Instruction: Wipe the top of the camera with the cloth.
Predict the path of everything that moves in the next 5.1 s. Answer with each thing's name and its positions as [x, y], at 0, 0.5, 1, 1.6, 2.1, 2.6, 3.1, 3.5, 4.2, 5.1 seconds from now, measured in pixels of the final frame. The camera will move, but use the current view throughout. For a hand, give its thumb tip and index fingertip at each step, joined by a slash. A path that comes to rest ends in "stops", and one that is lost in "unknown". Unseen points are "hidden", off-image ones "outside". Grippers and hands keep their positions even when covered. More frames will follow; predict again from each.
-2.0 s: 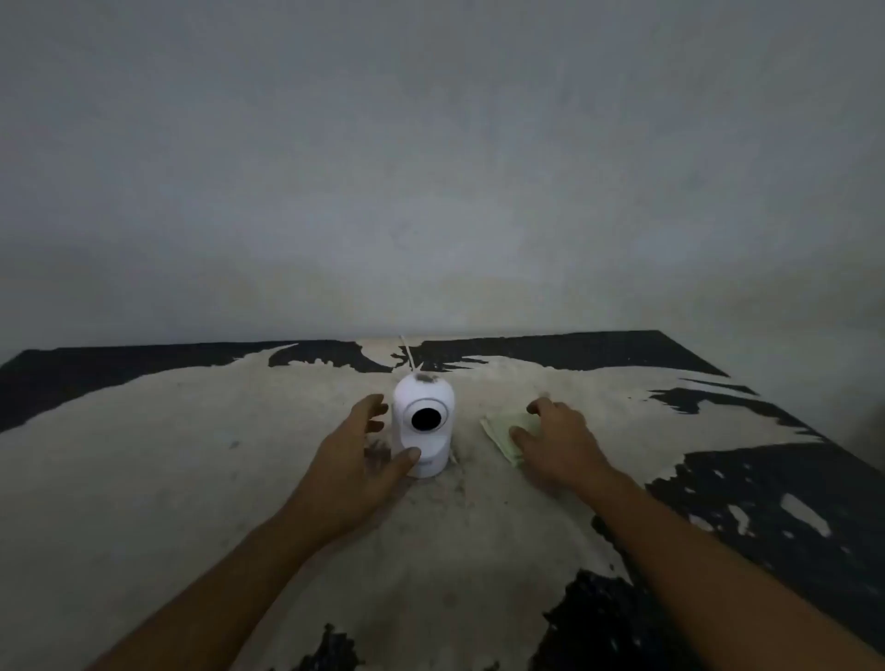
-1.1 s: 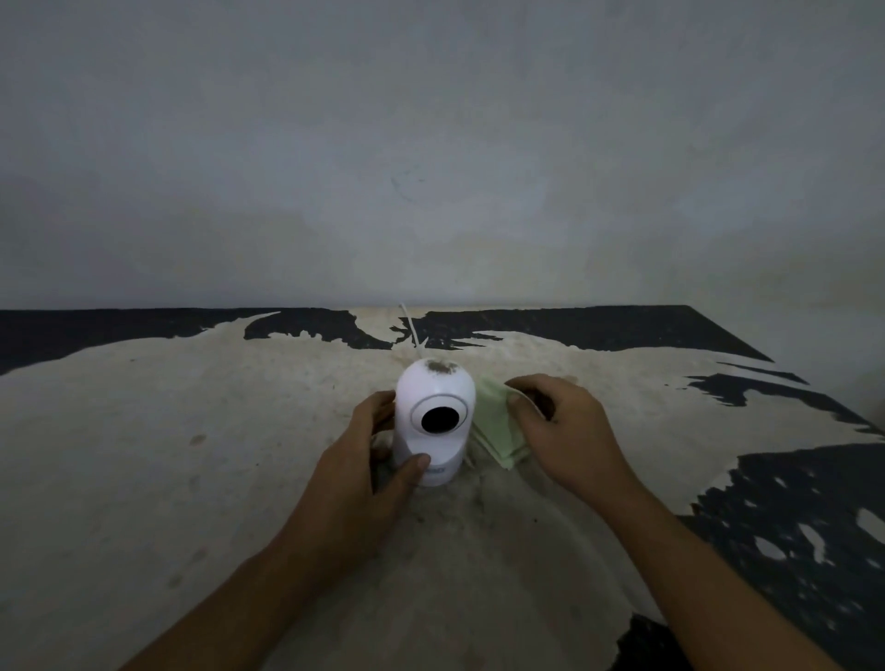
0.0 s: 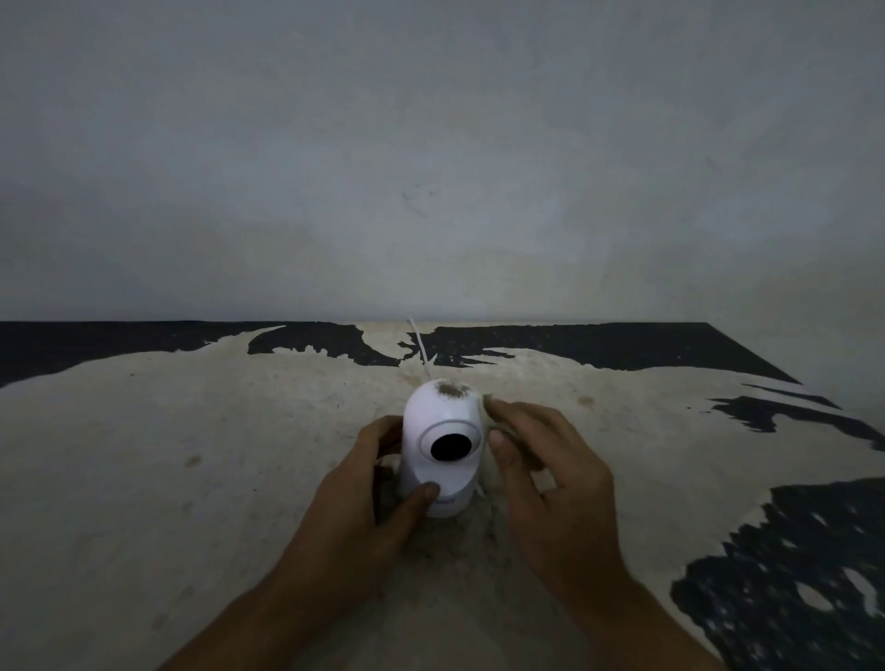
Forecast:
light green cloth: [491, 440] [498, 427] [489, 425] [493, 439] [486, 426] [502, 430] [506, 421] [501, 420] [477, 409] [473, 410]
right hand: [500, 436]/[494, 403] [491, 437]/[476, 397] [499, 428]/[481, 395] [511, 431]/[492, 395] [499, 429]/[495, 390] [494, 430]/[481, 396] [498, 421]/[485, 391] [485, 422]/[482, 392] [478, 436]/[470, 399] [500, 425]/[485, 397]

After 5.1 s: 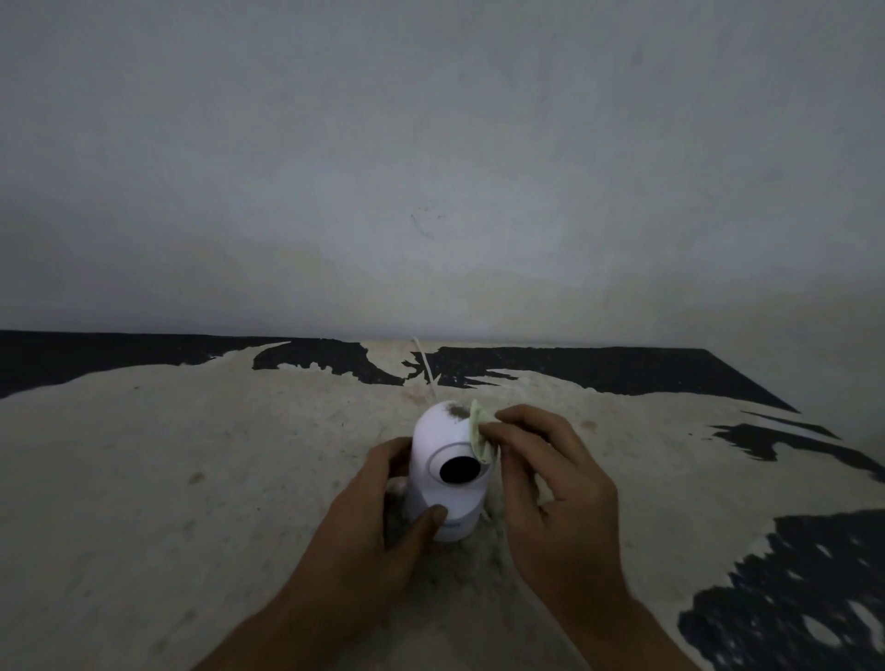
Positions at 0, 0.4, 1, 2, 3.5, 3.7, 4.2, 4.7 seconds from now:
light green cloth: [483, 433] [486, 424] [468, 415] [498, 437] [494, 423] [491, 423] [498, 427] [503, 435]
right hand: [510, 449]/[495, 420] [502, 442]/[495, 415] [496, 449]/[481, 416] [517, 440]/[498, 404] [503, 424]/[477, 394] [494, 426]/[467, 396] [506, 422]/[480, 394] [500, 430]/[488, 401]

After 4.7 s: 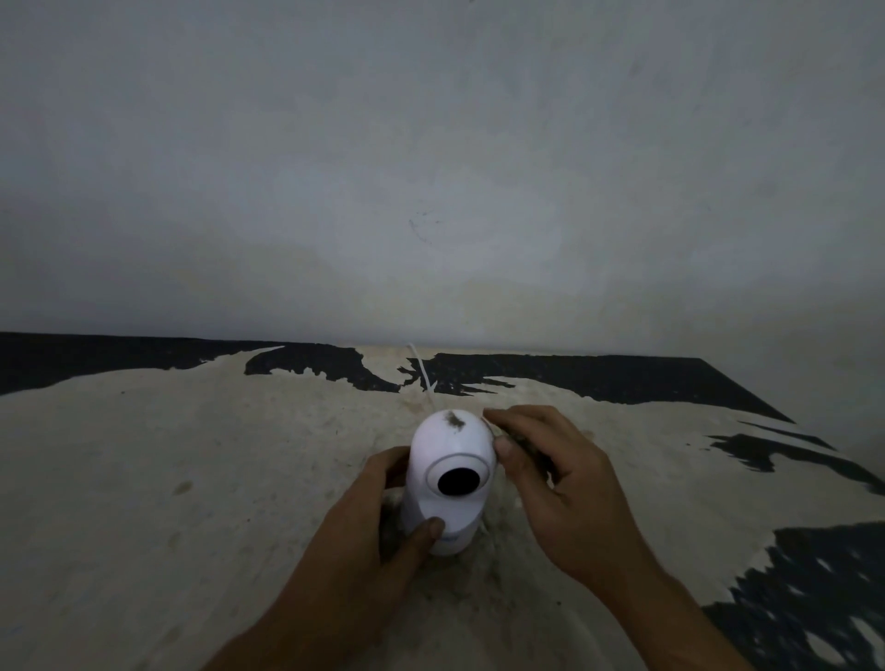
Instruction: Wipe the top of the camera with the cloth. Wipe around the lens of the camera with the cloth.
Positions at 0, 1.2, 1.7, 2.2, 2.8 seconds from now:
light green cloth: [503, 445] [464, 426] [461, 430] [469, 423] [443, 437]
right hand: [500, 440]/[487, 410] [478, 470]/[465, 436] [495, 459]/[476, 425] [485, 453]/[477, 419] [461, 465]/[447, 426]

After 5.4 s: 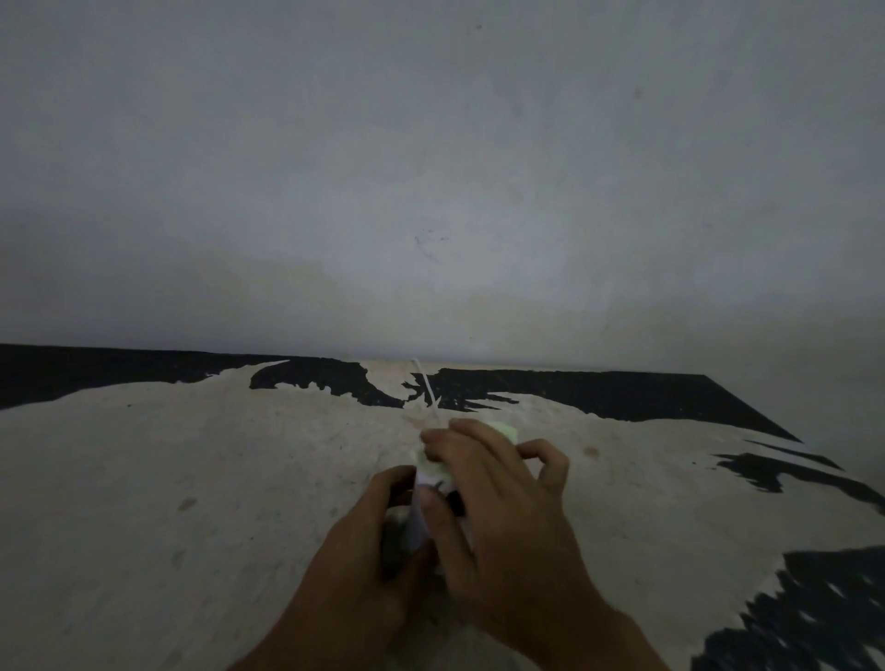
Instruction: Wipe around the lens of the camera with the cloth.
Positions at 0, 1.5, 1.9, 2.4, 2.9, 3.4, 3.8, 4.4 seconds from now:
light green cloth: [473, 445] [514, 467] [483, 485] [482, 485] [458, 480] [435, 517] [487, 532] [506, 548]
left hand: [438, 539]/[438, 485] [458, 545]/[406, 453] [458, 541]/[409, 451] [457, 539]/[407, 448] [456, 540]/[407, 444] [450, 542]/[405, 451] [455, 540]/[402, 450] [455, 543]/[408, 454]
right hand: [423, 487]/[424, 452] [514, 463]/[495, 434] [476, 515]/[465, 482] [475, 511]/[472, 484] [445, 523]/[443, 472] [447, 556]/[426, 533] [495, 543]/[491, 530] [504, 521]/[505, 512]

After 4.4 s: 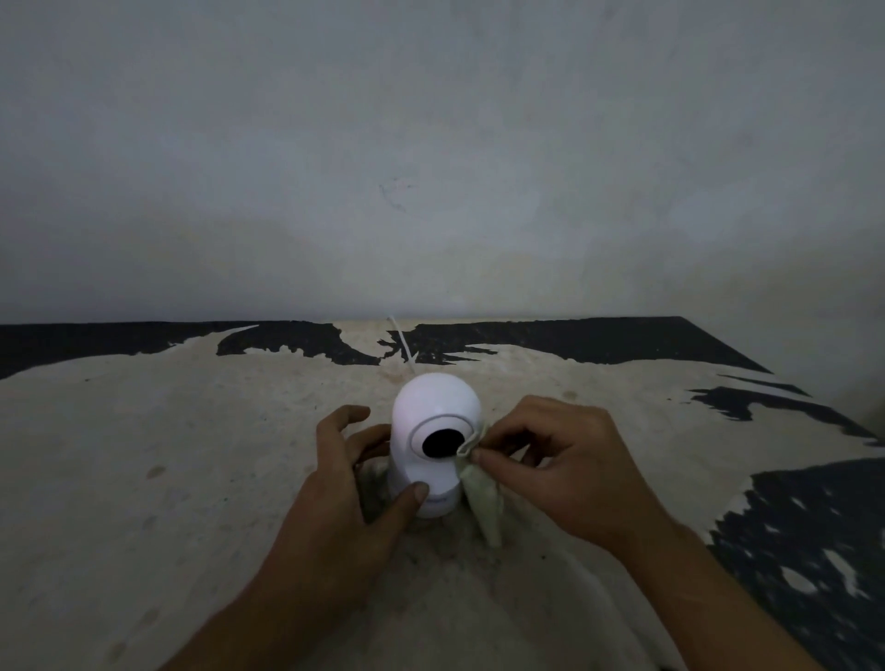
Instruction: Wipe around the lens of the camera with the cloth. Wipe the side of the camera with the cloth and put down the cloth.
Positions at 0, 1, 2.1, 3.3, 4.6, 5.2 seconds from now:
light green cloth: [481, 487] [487, 447] [415, 395] [479, 462] [481, 476] [522, 434]
right hand: [479, 461]/[479, 452] [497, 431]/[497, 400] [443, 388]/[407, 387] [493, 404]/[459, 406] [493, 429]/[489, 429] [533, 399]/[528, 399]

